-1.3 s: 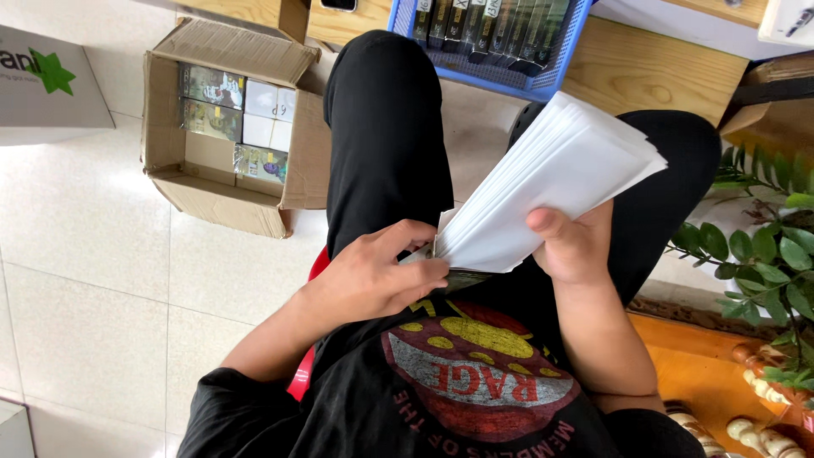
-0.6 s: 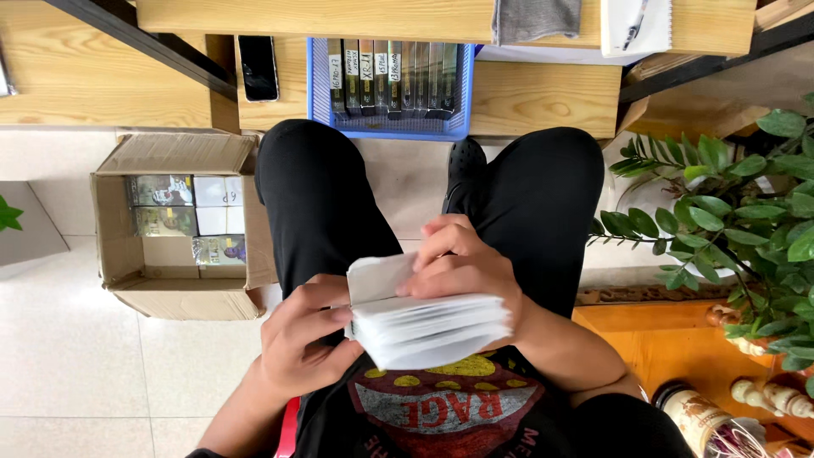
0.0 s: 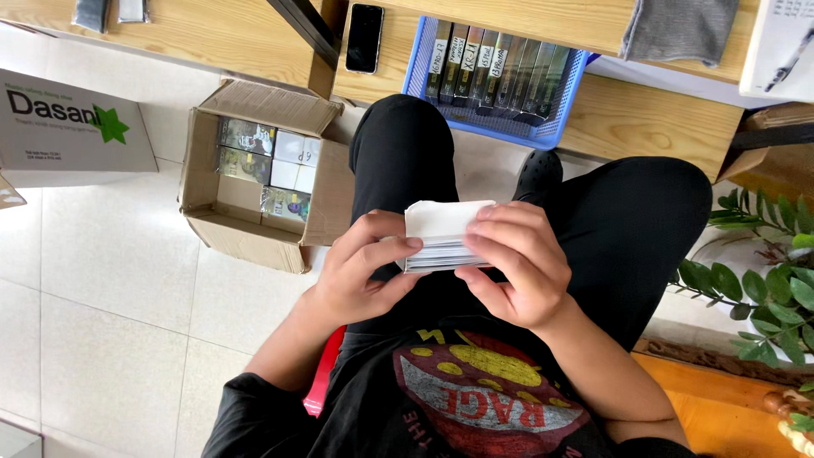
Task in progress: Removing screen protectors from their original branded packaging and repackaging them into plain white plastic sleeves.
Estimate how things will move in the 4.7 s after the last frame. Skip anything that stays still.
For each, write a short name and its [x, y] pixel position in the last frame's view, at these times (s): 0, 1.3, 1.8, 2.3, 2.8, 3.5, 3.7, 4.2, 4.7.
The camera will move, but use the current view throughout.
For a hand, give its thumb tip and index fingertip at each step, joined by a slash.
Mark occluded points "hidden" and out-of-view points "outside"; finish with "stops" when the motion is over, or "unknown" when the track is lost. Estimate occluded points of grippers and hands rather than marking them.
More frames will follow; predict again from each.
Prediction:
olive-gold holographic screen protector box: [445, 233] [443, 244] [449, 250] [443, 247] [446, 264] [446, 251] [451, 255] [454, 263] [458, 262]
left hand: [424, 262]/[419, 244] [411, 265]/[414, 236] [412, 280]/[427, 248] [414, 268]/[424, 255] [417, 287]/[435, 275] [480, 268]/[391, 221] [480, 285]/[406, 220] [470, 295]/[416, 227] [471, 297]/[422, 234]
right hand: [455, 268]/[464, 239] [466, 259]/[508, 231] [469, 263]/[483, 238] [479, 257]/[476, 247] [494, 283]/[483, 272] [484, 282]/[484, 266] [494, 286]/[491, 268] [493, 304]/[461, 293] [477, 293]/[465, 281]

